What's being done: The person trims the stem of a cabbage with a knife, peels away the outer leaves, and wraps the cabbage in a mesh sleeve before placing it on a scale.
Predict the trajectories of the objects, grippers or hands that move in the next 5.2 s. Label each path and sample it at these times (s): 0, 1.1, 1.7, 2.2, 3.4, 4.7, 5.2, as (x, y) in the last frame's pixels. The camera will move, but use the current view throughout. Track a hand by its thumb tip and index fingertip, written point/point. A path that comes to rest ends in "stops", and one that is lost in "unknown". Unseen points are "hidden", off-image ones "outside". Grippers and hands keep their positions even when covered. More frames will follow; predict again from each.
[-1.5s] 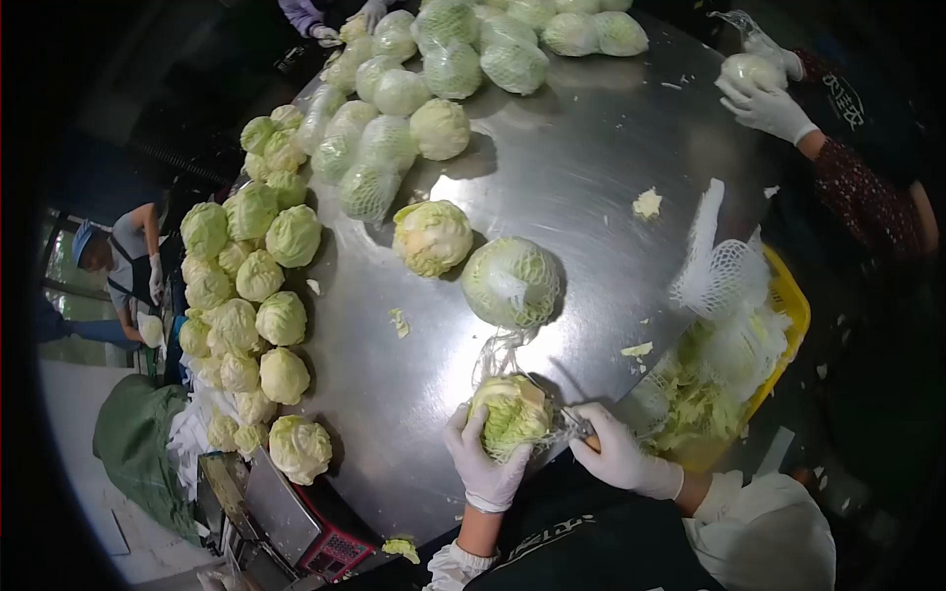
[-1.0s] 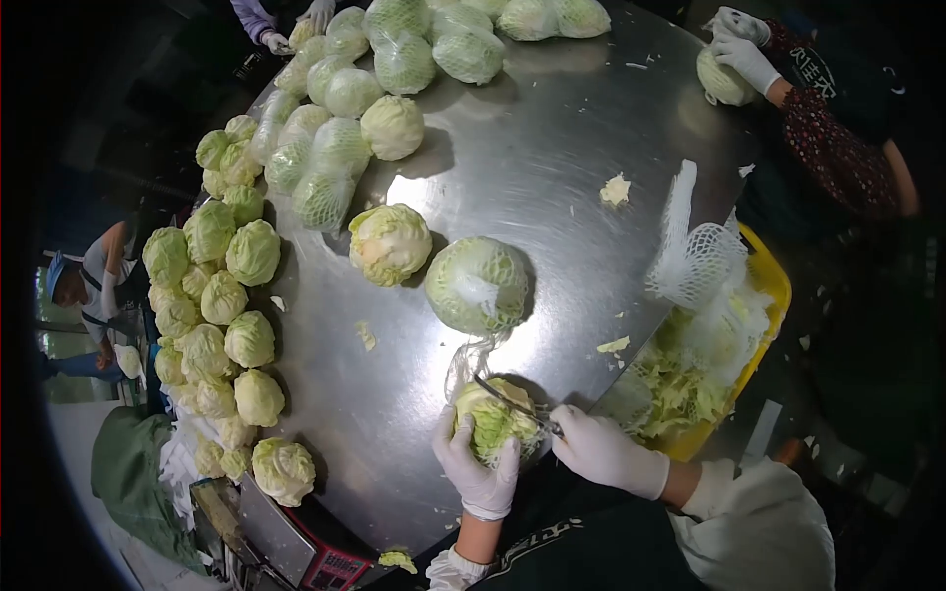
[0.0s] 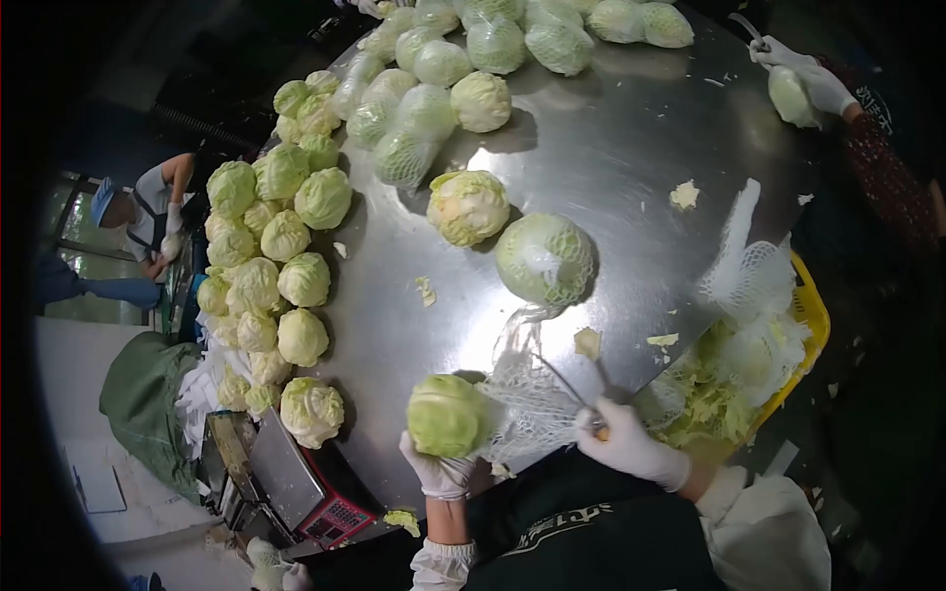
curved knife: (573, 393) (531, 428) (544, 411) (554, 397) (598, 404) (556, 423) (554, 394)
pale green cabbage: (448, 415) (515, 432) (529, 429) (508, 450) (497, 438) (494, 433) (400, 451)
white foam mesh sleeve: (529, 415) (747, 351) (747, 351) (747, 351) (747, 351) hidden hidden
green cabbage leaf: hidden hidden hidden (528, 405) (668, 358) stops
left hand: (421, 432)/(443, 391) (535, 452)/(473, 421) (555, 449)/(488, 427) (508, 470)/(475, 430) (510, 450)/(446, 407) (511, 456)/(457, 411) (385, 450)/(417, 416)
right hand: (577, 423)/(585, 421) (558, 451)/(557, 400) (564, 406)/(557, 369) (577, 413)/(564, 379) (577, 427)/(577, 384) (548, 457)/(534, 421) (558, 435)/(546, 411)

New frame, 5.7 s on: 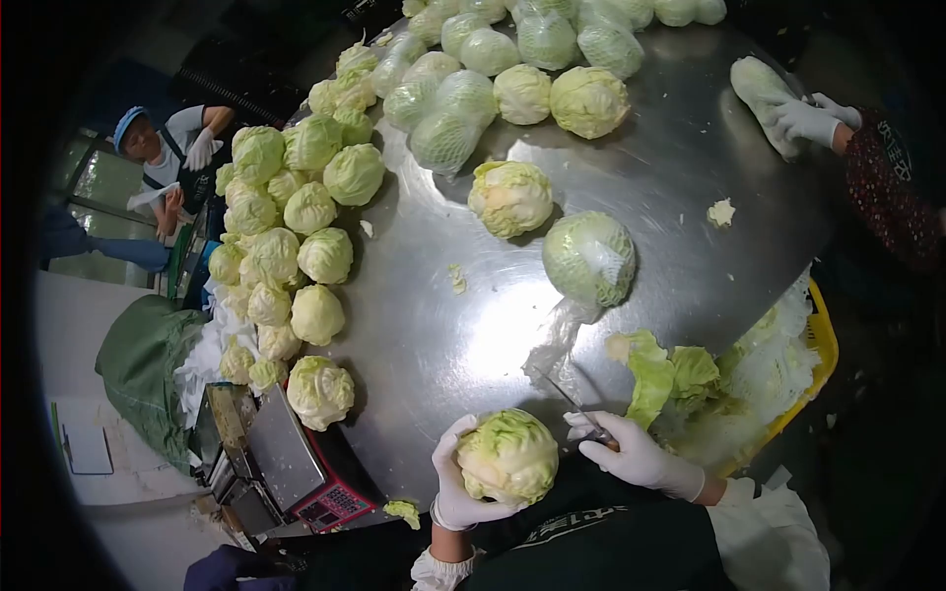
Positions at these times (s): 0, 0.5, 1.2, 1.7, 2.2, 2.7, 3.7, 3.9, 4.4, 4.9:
curved knife: (576, 408) (591, 431) (593, 395) (594, 390) (646, 383) (608, 301) (574, 317) (553, 328) (738, 291) (745, 384)
pale green cabbage: (507, 458) (521, 442) (305, 337) (242, 343) stops
green cabbage: (588, 259) (588, 259) (588, 259) (588, 259) (601, 259) (590, 338) (533, 377) (515, 383) (516, 380) (518, 419)
white foam mesh sleeve: (596, 260) (596, 260) (596, 260) (596, 260) (613, 263) (602, 339) (556, 374) (562, 409) (650, 420) (719, 430)
left hand: (528, 503)/(453, 427) (543, 471)/(485, 416) (298, 349)/(243, 345) (226, 319)/(222, 332) (620, 296)/(582, 217) (622, 369)/(572, 306) (555, 426)/(509, 392) (547, 419)/(492, 367) (468, 405)/(516, 357) (517, 463)/(504, 380)
right hand: (580, 447)/(571, 419) (583, 447)/(575, 416) (605, 421)/(596, 400) (600, 419)/(600, 403) (626, 398)/(631, 375) (629, 329)/(633, 305) (564, 366)/(561, 356) (546, 404)/(538, 384) (725, 371)/(727, 370) (735, 402)/(744, 364)

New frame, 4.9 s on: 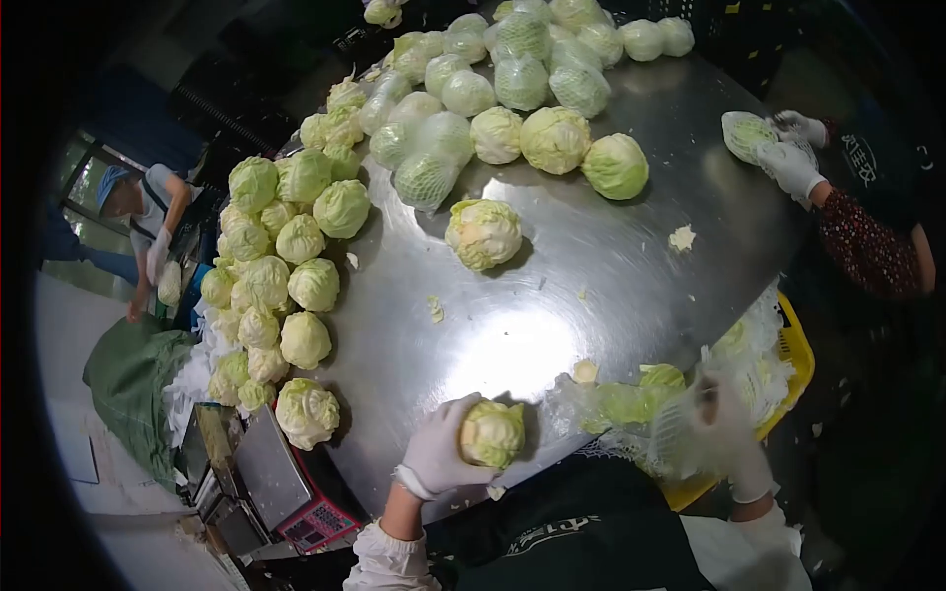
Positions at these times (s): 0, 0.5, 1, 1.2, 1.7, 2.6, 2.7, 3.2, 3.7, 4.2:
curved knife: (705, 393) (580, 400) (583, 402) (579, 398) (562, 405) (527, 419) (522, 414) (613, 312) (500, 415) (509, 403)
green cabbage: (492, 434) (536, 401) (534, 407) (536, 409) (513, 419) (516, 433) (514, 432) (505, 462) (502, 453) (487, 475)
white foam mesh sleeve: (673, 431) (693, 371) (693, 371) (693, 371) (693, 371) (693, 371) (693, 371) hidden hidden hidden
green cabbage leaf: hidden hidden hidden hidden hidden hidden hidden (575, 314) (599, 303) (599, 303)
left hand: (492, 472)/(478, 396) (551, 419)/(509, 380) (548, 409)/(508, 375) (550, 410)/(508, 375) (517, 434)/(482, 392) (543, 437)/(498, 397) (540, 435)/(496, 396) (508, 494)/(480, 437) (514, 468)/(469, 434) (502, 482)/(452, 435)
right hand: (696, 411)/(702, 375) (595, 433)/(597, 413) (604, 443)/(608, 422) (599, 438)/(609, 434) (627, 418)/(632, 415) (556, 442)/(549, 393) (554, 432)/(548, 393) (594, 325)/(605, 297) (531, 435)/(525, 409) (516, 432)/(517, 400)

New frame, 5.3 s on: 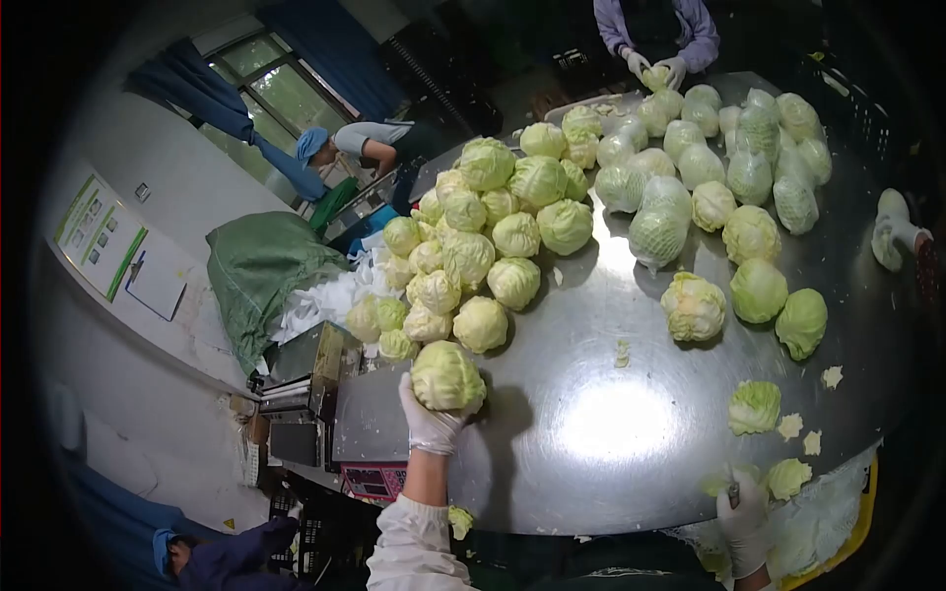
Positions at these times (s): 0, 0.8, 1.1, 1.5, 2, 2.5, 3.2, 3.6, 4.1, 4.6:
curved knife: (732, 488) (758, 448) (812, 473) (697, 494) (679, 486) (680, 463) (652, 488) (648, 475) (656, 466) (665, 456)
green cabbage: (446, 378) (378, 315) stops
yellowish cabbage: (693, 307) (693, 307) (696, 323) (650, 472) (653, 474) (663, 478) (638, 484) (634, 477) (637, 485) (638, 493)
pale yellow cabbage leaf: hidden hidden hidden hidden hidden hidden hidden hidden (692, 431) (748, 426)
left hand: (404, 371)/(439, 353) (673, 325)/(642, 273) (708, 351)/(683, 294) (653, 494)/(652, 430) (662, 488)/(642, 445) (675, 497)/(656, 455) (648, 498)/(630, 452) (645, 488)/(634, 446) (644, 509)/(624, 444) (614, 524)/(616, 461)
right hand: (727, 491)/(731, 470) (737, 478)/(740, 471) (781, 499)/(790, 491) (702, 509)/(709, 489) (692, 523)/(698, 516) (691, 496)/(698, 489) (674, 509)/(682, 460) (670, 496)/(676, 454) (701, 432)/(700, 426) (667, 496)/(688, 446)

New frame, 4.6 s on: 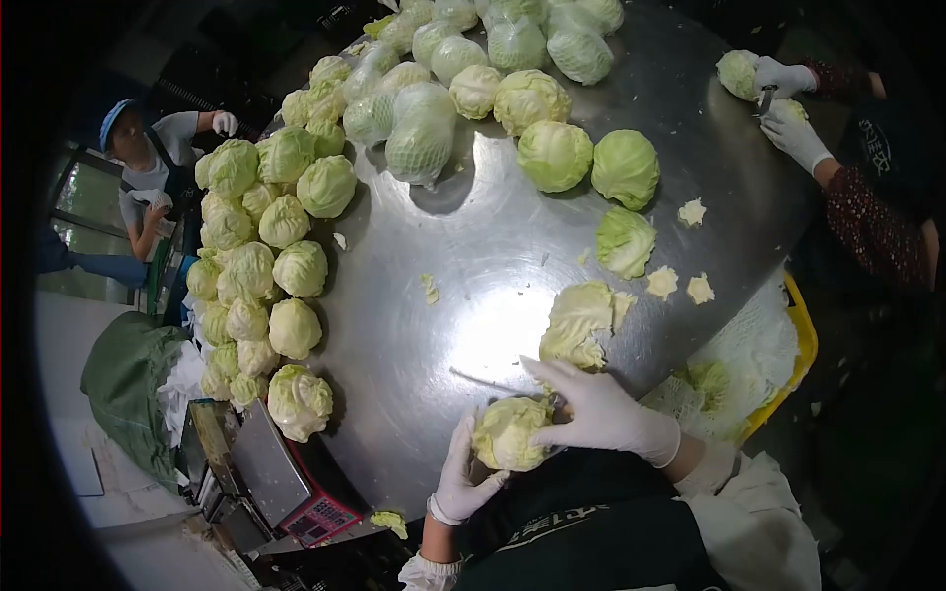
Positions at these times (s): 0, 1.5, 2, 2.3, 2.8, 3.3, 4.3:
curved knife: (508, 389) (535, 408) (529, 354) (558, 301) (524, 396) (506, 431) (622, 343)
yellowish cabbage: (511, 433) (528, 407) (546, 401) (521, 422) (517, 418) (480, 455) (496, 442)
left hand: (509, 473)/(466, 412) (560, 432)/(492, 386) (571, 426)/(506, 380) (550, 453)/(487, 402) (546, 443)/(482, 404) (476, 472)/(471, 438) (523, 472)/(464, 419)
right hand: (535, 432)/(533, 363) (574, 427)/(563, 373) (568, 379)/(557, 344) (583, 326)/(582, 303) (549, 425)/(538, 382) (537, 437)/(530, 420) (612, 346)/(610, 313)

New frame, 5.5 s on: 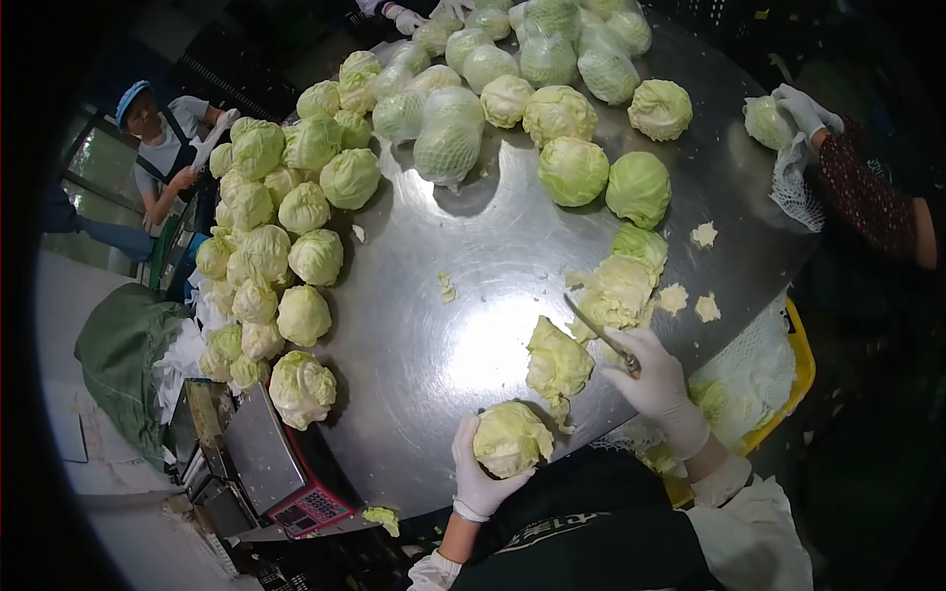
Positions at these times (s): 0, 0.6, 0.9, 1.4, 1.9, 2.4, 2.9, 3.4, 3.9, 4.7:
curved knife: (602, 335) (577, 399) (537, 410) (589, 399) (520, 420) (558, 388) (537, 314) (753, 338) (728, 417) (540, 420)
yellowish cabbage: (511, 439) (521, 439) (526, 445) (483, 434) (471, 411) (258, 353) (227, 336) stops
bright green cabbage: (639, 188) (639, 188) (639, 188) (639, 188) (639, 188) (639, 188) (639, 188) (639, 188) (642, 201) (507, 427)
green cabbage leaf: (640, 247) (640, 247) (640, 247) (640, 247) (640, 247) (640, 247) (640, 247) (780, 306) hidden hidden
pale yellow cabbage leaf: (619, 288) (619, 288) (619, 288) (619, 288) (619, 288) (619, 288) (619, 288) (728, 377) hidden hidden
pale green cabbage leaf: (557, 363) (557, 363) (557, 363) (557, 363) (557, 363) (557, 363) (557, 363) (714, 415) hidden hidden
left hand: (530, 473)/(475, 420) (531, 471)/(501, 418) (532, 473)/(518, 428) (462, 463)/(476, 411) (405, 443)/(451, 397) (204, 379)/(231, 361) (457, 376)/(419, 309) (705, 409)/(713, 348) (669, 237)/(670, 177) (528, 431)/(479, 402)
right hand: (609, 364)/(613, 332) (558, 417)/(557, 370) (559, 432)/(565, 421) (561, 423)/(565, 348) (495, 447)/(489, 399) (556, 437)/(553, 430) (577, 348)/(569, 329) (747, 341)/(750, 318) (718, 421)/(724, 408) (578, 452)/(577, 441)

